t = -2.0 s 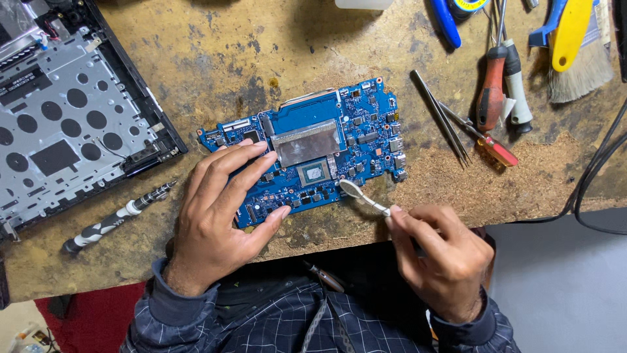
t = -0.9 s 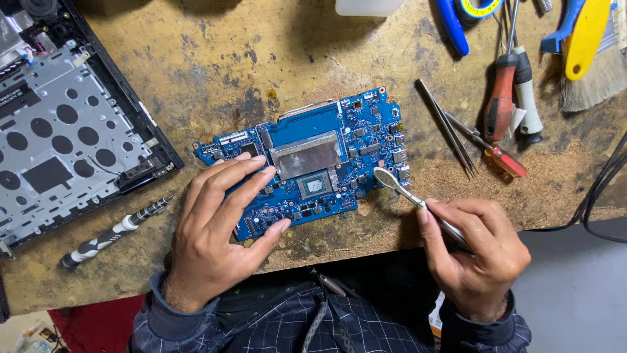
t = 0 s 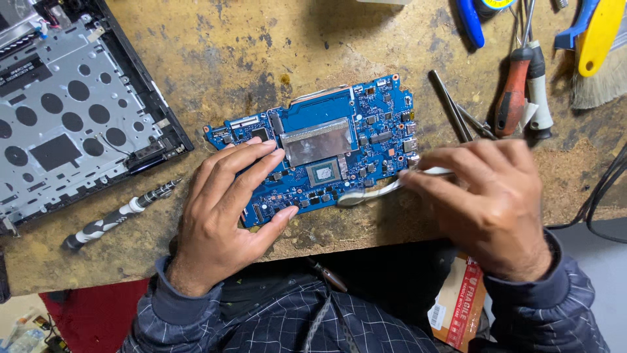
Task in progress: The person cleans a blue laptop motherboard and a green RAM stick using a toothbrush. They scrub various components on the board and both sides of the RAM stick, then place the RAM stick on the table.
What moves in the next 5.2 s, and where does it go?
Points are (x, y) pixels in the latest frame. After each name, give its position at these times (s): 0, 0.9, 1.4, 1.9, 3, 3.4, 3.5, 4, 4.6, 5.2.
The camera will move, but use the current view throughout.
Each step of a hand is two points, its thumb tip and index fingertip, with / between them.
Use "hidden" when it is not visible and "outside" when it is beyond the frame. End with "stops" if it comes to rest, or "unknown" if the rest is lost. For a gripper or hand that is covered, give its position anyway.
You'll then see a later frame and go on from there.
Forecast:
white toothbrush: (397, 184) (424, 138) (433, 141) (456, 87) (306, 162) (331, 165) (333, 180) (351, 143) (295, 166) (307, 161)
left hand: (294, 203)/(279, 156) (295, 203)/(280, 154) (279, 208)/(258, 156) (235, 216)/(222, 195) (247, 206)/(231, 184) (236, 206)/(230, 186) stops
right hand: (424, 161)/(410, 164) (452, 127)/(431, 136) (451, 127)/(447, 144) (457, 92)/(461, 82) (311, 146)/(334, 157) (341, 154)/(341, 161) (345, 165)/(345, 173) (358, 133)/(362, 142) (316, 146)/(312, 156) (316, 147)/(319, 167)

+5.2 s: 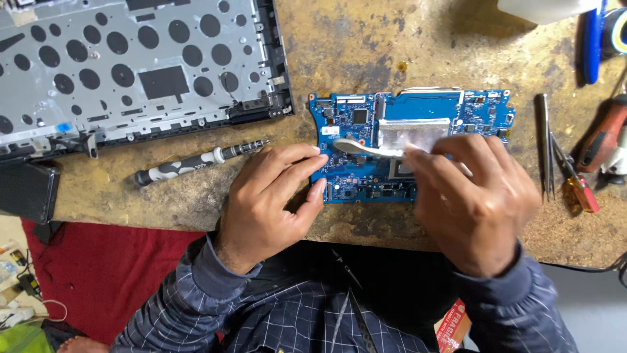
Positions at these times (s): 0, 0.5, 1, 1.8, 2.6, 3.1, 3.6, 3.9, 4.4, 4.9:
white toothbrush: (398, 153) (394, 158) (367, 124) (398, 165) (359, 178) (457, 171) (511, 160) (490, 173) (497, 190) (505, 184)
right hand: (411, 142)/(410, 162) (413, 142)/(408, 163) (385, 113)/(393, 127) (408, 176)/(415, 176) (369, 199)/(371, 203) (449, 201)/(455, 194) (500, 177)/(512, 182) (506, 186)/(514, 191) (492, 205)/(502, 212) (500, 199)/(506, 200)

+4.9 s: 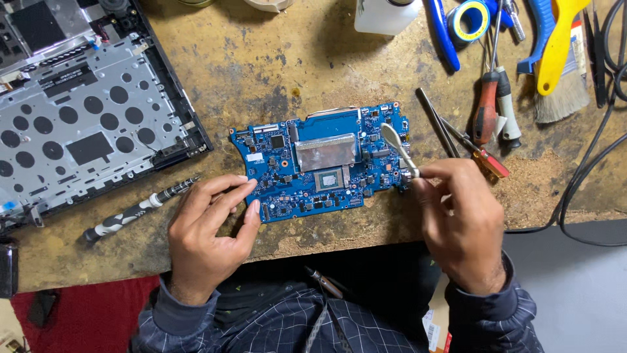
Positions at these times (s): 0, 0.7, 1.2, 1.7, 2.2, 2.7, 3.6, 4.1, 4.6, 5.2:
white toothbrush: (412, 169) (383, 143) (368, 163) (362, 176) (361, 184) (367, 199) (357, 177) (354, 149) (337, 177) (330, 178)
silver foil cover flap: (325, 152) (325, 152) (325, 152) (325, 152) (323, 155) (323, 155) (323, 156) (326, 144) (317, 158) (314, 158)
left hand: (253, 199)/(252, 184) (287, 163)/(286, 158) (298, 171)/(294, 157) (299, 168)/(293, 156) (290, 167)/(293, 147) (294, 159)/(288, 156) (312, 175)/(306, 147) (314, 173)/(308, 153) (312, 168)/(309, 153) (313, 175)/(309, 152)
right hand: (412, 183)/(417, 183) (361, 158)/(361, 149) (349, 158)/(357, 141) (366, 147)/(351, 148) (363, 155)/(351, 149) (364, 163)/(344, 159) (352, 159)/(341, 157) (374, 144)/(350, 139) (335, 145)/(333, 148) (327, 163)/(317, 151)

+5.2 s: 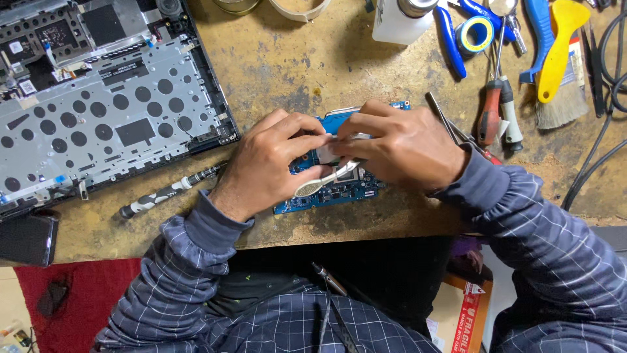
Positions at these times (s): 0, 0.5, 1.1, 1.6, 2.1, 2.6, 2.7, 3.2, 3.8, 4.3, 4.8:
white toothbrush: (345, 170) (350, 157) (371, 131) (413, 130) (416, 131) (385, 179) (377, 188) (494, 156) (454, 94) (466, 45) (468, 27)
green RAM stick: (344, 152) (344, 152) (344, 152) (344, 152) (344, 152) (345, 151) (344, 151) (396, 142) (335, 173) (321, 168) (309, 167)
silver foil cover flap: (331, 151) (331, 139) (341, 136) (347, 132) (347, 132) (347, 131) (346, 130) (352, 137) (347, 139) stops
left hand: (330, 166)/(328, 144) (331, 166)/(329, 142) (327, 138)/(322, 137) (323, 147)/(331, 134) (315, 152)/(331, 135) (321, 137)/(326, 133) (320, 136)/(326, 134) (325, 148)/(335, 142) (331, 174)/(339, 162) (324, 176)/(329, 161) (311, 172)/(322, 157)
right hand: (343, 156)/(334, 145) (350, 133)/(343, 140) (353, 134)/(368, 128) (377, 145)/(381, 135) (378, 149)/(378, 139) (373, 155)/(373, 153) (375, 153)/(372, 152) (407, 159)/(411, 156) (435, 127)/(427, 114) (459, 60)/(453, 55) (469, 35)/(464, 18)

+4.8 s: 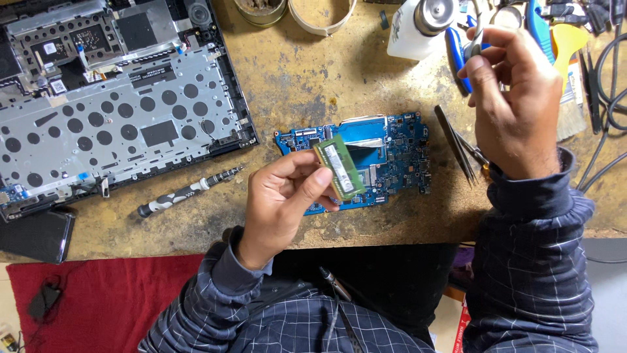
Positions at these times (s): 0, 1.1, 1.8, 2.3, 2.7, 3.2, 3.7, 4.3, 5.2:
white toothbrush: (476, 47) (433, 140) (415, 192) (410, 203) (397, 211) (390, 186) (461, 73) (463, 40) (413, 76)
green RAM stick: (340, 169) (336, 171) (352, 178) (358, 181) (363, 186) (359, 187) (350, 175) (387, 92) (378, 102)
left hand: (328, 177)/(337, 163) (320, 175)/(340, 150) (337, 183)/(356, 159) (342, 197)/(351, 161) (348, 206)/(366, 168) (357, 213)/(361, 171) (349, 197)/(352, 152) (372, 107)/(377, 69) (369, 116)/(372, 79)
right hand: (476, 54)/(472, 39) (439, 147)/(425, 135) (418, 202)/(407, 192) (415, 214)/(407, 202) (403, 221)/(397, 208) (397, 198)/(397, 186) (467, 90)/(466, 98) (469, 51)/(468, 58) (418, 81)/(421, 85)

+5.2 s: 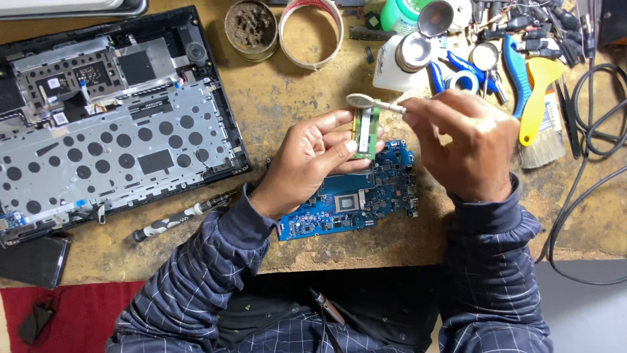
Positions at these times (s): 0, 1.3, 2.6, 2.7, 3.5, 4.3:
white toothbrush: (398, 109) (399, 129) (395, 123) (392, 129) (416, 104) (447, 74)
green RAM stick: (365, 132) (359, 127) (362, 124) (364, 130) (361, 130) (358, 121)
left hand: (357, 147)/(360, 110) (343, 131)/(355, 110) (359, 151)/(357, 105) (364, 159)/(360, 107) (360, 158)/(355, 111) (355, 145)/(356, 103)
right hand: (403, 114)/(406, 116) (401, 132)/(401, 129) (422, 109)/(420, 112) (406, 122)/(404, 126) (420, 111)/(415, 118) (454, 79)/(452, 77)

